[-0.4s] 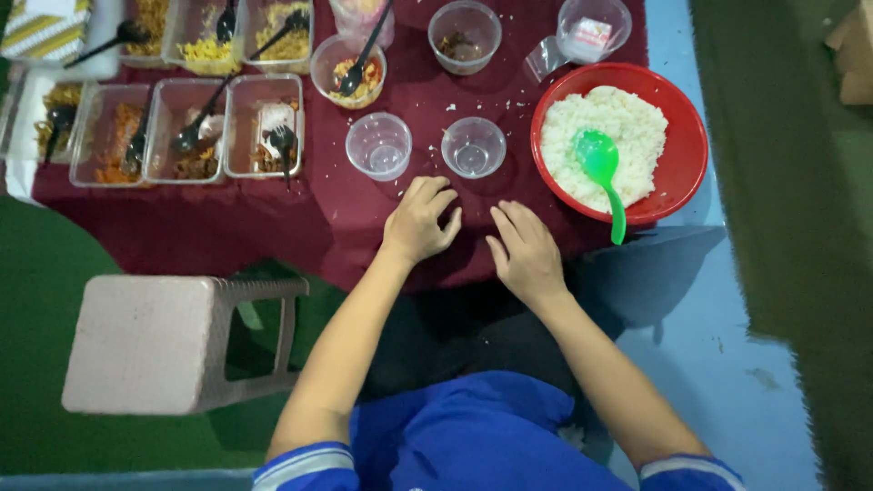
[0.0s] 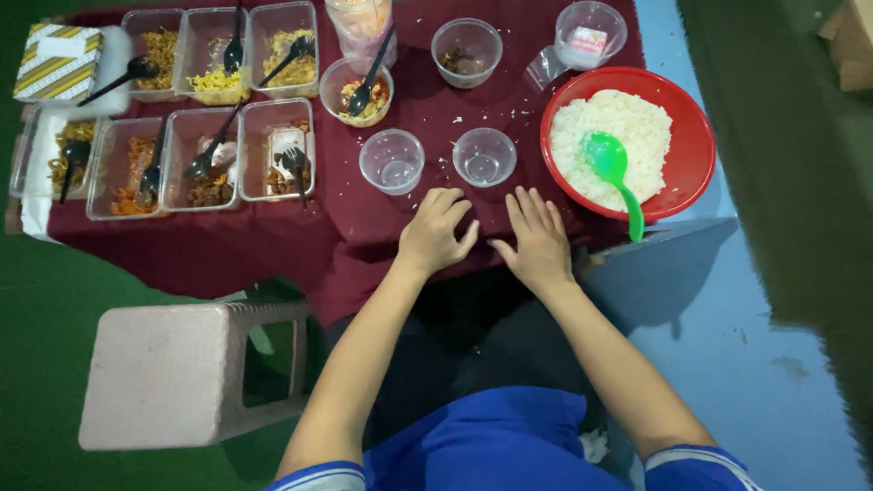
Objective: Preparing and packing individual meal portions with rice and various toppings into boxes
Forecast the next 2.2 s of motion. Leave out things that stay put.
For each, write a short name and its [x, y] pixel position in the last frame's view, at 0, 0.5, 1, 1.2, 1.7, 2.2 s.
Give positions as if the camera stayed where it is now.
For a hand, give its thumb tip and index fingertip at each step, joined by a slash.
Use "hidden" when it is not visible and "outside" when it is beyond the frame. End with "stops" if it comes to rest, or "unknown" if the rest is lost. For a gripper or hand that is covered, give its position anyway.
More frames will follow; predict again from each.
left hand: [477, 220]/[470, 203] [478, 246]/[469, 202] [411, 307]/[418, 291] [376, 309]/[378, 287] [430, 332]/[431, 334] [448, 287]/[446, 288]
right hand: [495, 243]/[509, 197] [564, 246]/[560, 213] [588, 245]/[594, 240] [620, 251]/[626, 262] [496, 275]/[496, 271] [447, 289]/[440, 277]

